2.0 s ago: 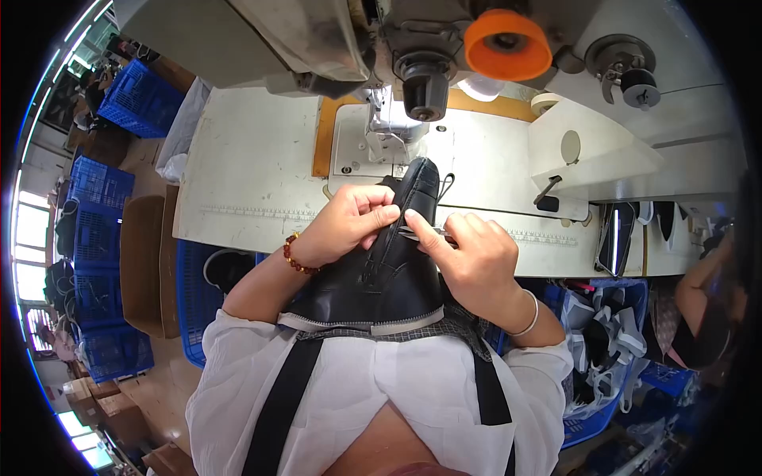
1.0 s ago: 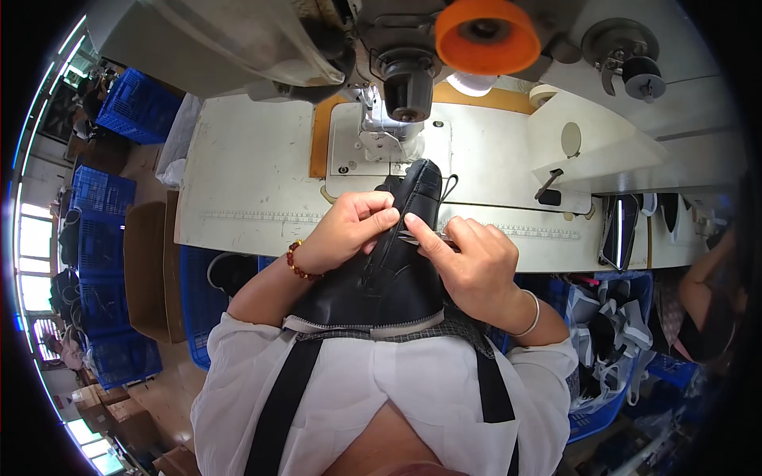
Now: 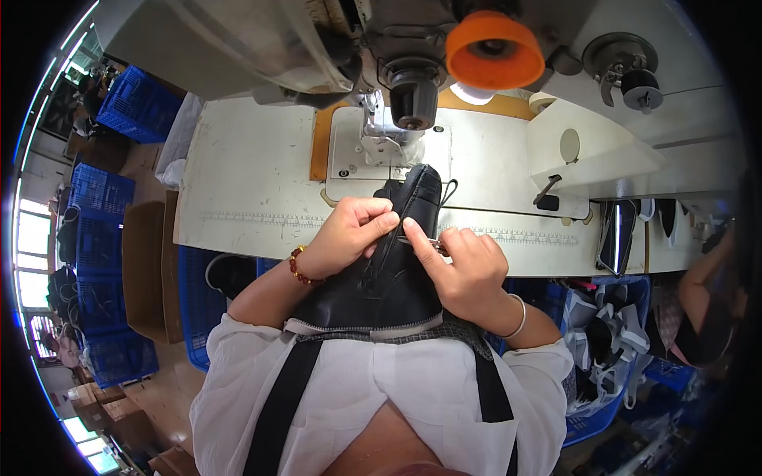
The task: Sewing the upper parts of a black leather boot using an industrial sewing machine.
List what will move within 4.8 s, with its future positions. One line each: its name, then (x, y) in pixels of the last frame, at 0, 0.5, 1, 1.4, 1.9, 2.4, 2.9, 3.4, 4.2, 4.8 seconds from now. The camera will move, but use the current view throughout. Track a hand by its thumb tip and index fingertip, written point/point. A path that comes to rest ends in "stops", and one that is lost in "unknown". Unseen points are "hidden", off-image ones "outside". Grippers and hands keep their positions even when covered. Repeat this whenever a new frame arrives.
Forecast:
right hand: (433, 250)/(411, 222) (413, 248)/(408, 224) (432, 250)/(412, 224) (423, 248)/(408, 224) (418, 261)/(410, 232) (430, 258)/(411, 237) (410, 257)/(407, 237) (418, 262)/(410, 238) (416, 253)/(414, 228) (426, 244)/(421, 213)

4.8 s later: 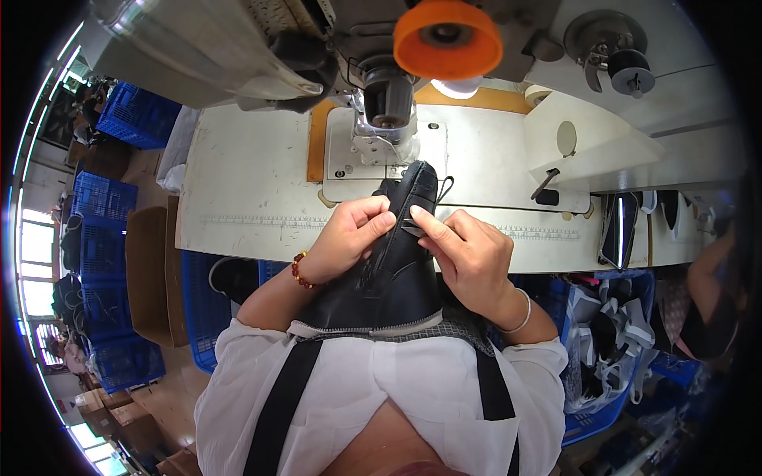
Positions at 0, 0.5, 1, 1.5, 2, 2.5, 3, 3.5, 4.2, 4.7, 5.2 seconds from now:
metal thread snips: (416, 227) (416, 227) (418, 226) (416, 226) (433, 220) (421, 217) (421, 215) (425, 211) (421, 215) stops
left hand: (396, 215)/(384, 233) (398, 214)/(385, 233) (398, 214)/(387, 234) (399, 212)/(386, 233) (400, 216)/(387, 236) (396, 216)/(400, 218) (396, 216)/(400, 219) stops
right hand: (423, 242)/(415, 212) (434, 240)/(418, 212) (413, 237)/(412, 212) (426, 238)/(413, 211) (421, 224)/(423, 199) (428, 232)/(421, 200) (430, 231)/(422, 199) (420, 221)/(418, 194) (441, 228)/(421, 201) (419, 223)/(415, 199) (426, 224)/(418, 200)

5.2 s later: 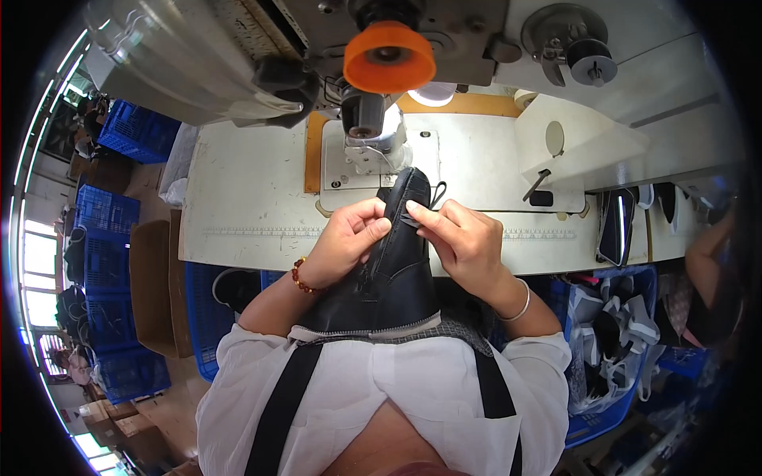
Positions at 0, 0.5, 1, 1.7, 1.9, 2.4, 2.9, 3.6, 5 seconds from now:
black leather boot: (386, 271) (384, 271) (387, 272) (384, 274) (384, 273) (382, 274) (380, 273) (381, 273) (282, 266)
metal thread snips: (412, 220) (409, 221) (413, 219) (411, 239) (411, 242) (406, 248) (402, 249) (404, 248) (345, 390)
left hand: (390, 221)/(390, 229) (389, 222)/(390, 230) (387, 223)/(389, 233) (389, 221)/(379, 240) (389, 220)/(379, 241) (391, 219)/(379, 244) (390, 221)/(377, 244) (391, 218)/(381, 243) (230, 266)/(245, 265)
right hand: (419, 230)/(410, 207) (413, 228)/(407, 205) (417, 230)/(414, 204) (419, 251)/(409, 220) (419, 254)/(408, 224) (416, 262)/(403, 229) (418, 258)/(403, 233) (413, 259)/(402, 233) (334, 370)/(317, 346)

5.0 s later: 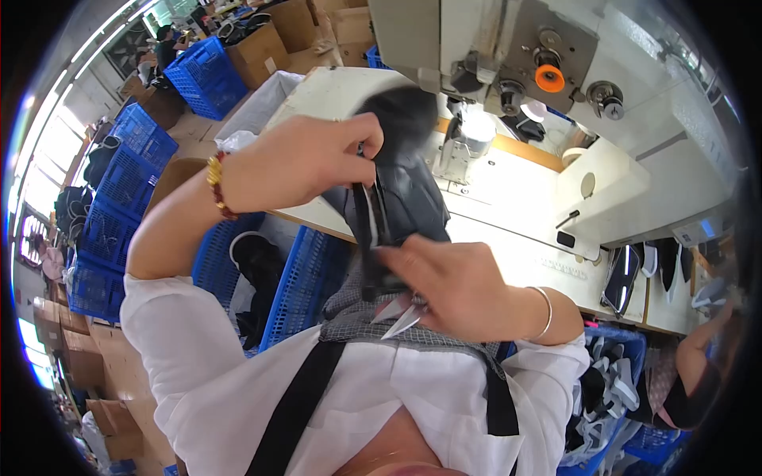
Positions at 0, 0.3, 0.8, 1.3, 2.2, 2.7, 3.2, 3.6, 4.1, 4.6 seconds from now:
black leather boot: (398, 184) (362, 192) (357, 200) (370, 221) (461, 259) (440, 254) (456, 254) (464, 247) (444, 260) (453, 256)
metal thread snips: (405, 314) (384, 236) (347, 263) (332, 238) (482, 208) (445, 306) (558, 239) (423, 260) (419, 204) (443, 179)
left hand: (338, 178)/(360, 177) (310, 211)/(328, 208) (305, 234)/(303, 214) (312, 195)/(307, 197) (449, 228)/(440, 221) (433, 222)/(449, 203) (440, 221)/(431, 211) (450, 216)/(443, 213) (412, 205)/(410, 214) (434, 211)/(444, 189)
right hand: (397, 295)/(401, 259) (384, 234)/(367, 215) (359, 259)/(328, 237) (340, 223)/(332, 208) (474, 208)/(482, 203) (447, 285)/(456, 258) (541, 225)/(549, 218) (435, 269)/(446, 248) (459, 240)/(446, 206) (469, 222)/(470, 205)

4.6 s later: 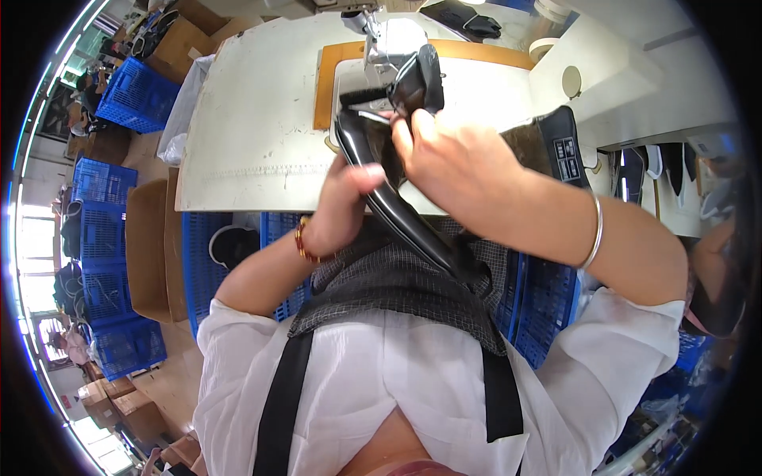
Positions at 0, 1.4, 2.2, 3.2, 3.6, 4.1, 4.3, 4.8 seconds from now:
black leather boot: (417, 208) (393, 197) (399, 192) (400, 191) (395, 196) (393, 192) (394, 195) (397, 198)
metal thread snips: (379, 117) (413, 154) (410, 142) (409, 144) (414, 148) (408, 140) (408, 140) (419, 147)
left hand: (375, 162)/(386, 128) (359, 88)/(382, 104) (351, 97)/(382, 114) (367, 102)/(396, 117) (365, 103)/(381, 116) (367, 98)/(381, 109) (370, 101)/(382, 111) (374, 109)/(385, 117)
right hand: (427, 162)/(423, 139) (441, 155)/(423, 125) (425, 156)/(412, 127) (428, 152)/(409, 129) (424, 160)/(409, 136) (429, 147)/(409, 123) (430, 141)/(407, 118) (428, 158)/(417, 142)

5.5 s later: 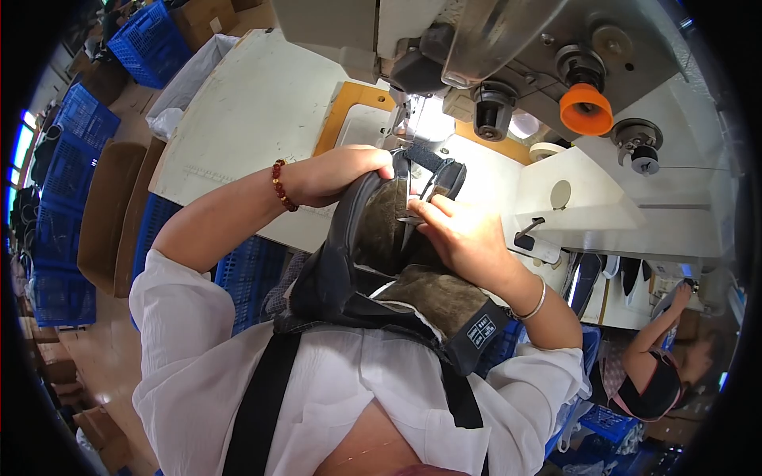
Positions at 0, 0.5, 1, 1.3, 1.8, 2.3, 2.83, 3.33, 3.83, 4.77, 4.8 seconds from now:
black leather boot: (381, 264) (382, 267) (383, 270) (382, 273) (377, 275) (379, 277) (371, 275) stops
metal thread snips: (411, 218) (409, 217) (413, 229) (412, 230) (412, 234) (413, 239) (407, 241) (408, 241) (408, 238) (412, 247) (411, 247)
left hand: (387, 168)/(394, 179) (388, 178)/(393, 190) (388, 188)/(394, 199) (393, 180)/(399, 194) (391, 184)/(397, 196) (392, 186)/(397, 199) (374, 193)/(400, 195) (385, 188)/(413, 204) (381, 182)/(395, 192) (386, 196)/(406, 205) (386, 196)/(408, 204)
right hand: (423, 229)/(414, 203) (427, 225)/(413, 201) (420, 241)/(417, 226) (424, 243)/(419, 226) (427, 245)/(421, 225) (433, 247)/(424, 227) (414, 252)/(417, 238) (419, 252)/(417, 237) (431, 251)/(424, 232) (415, 258)/(414, 243) (415, 257)/(414, 244)

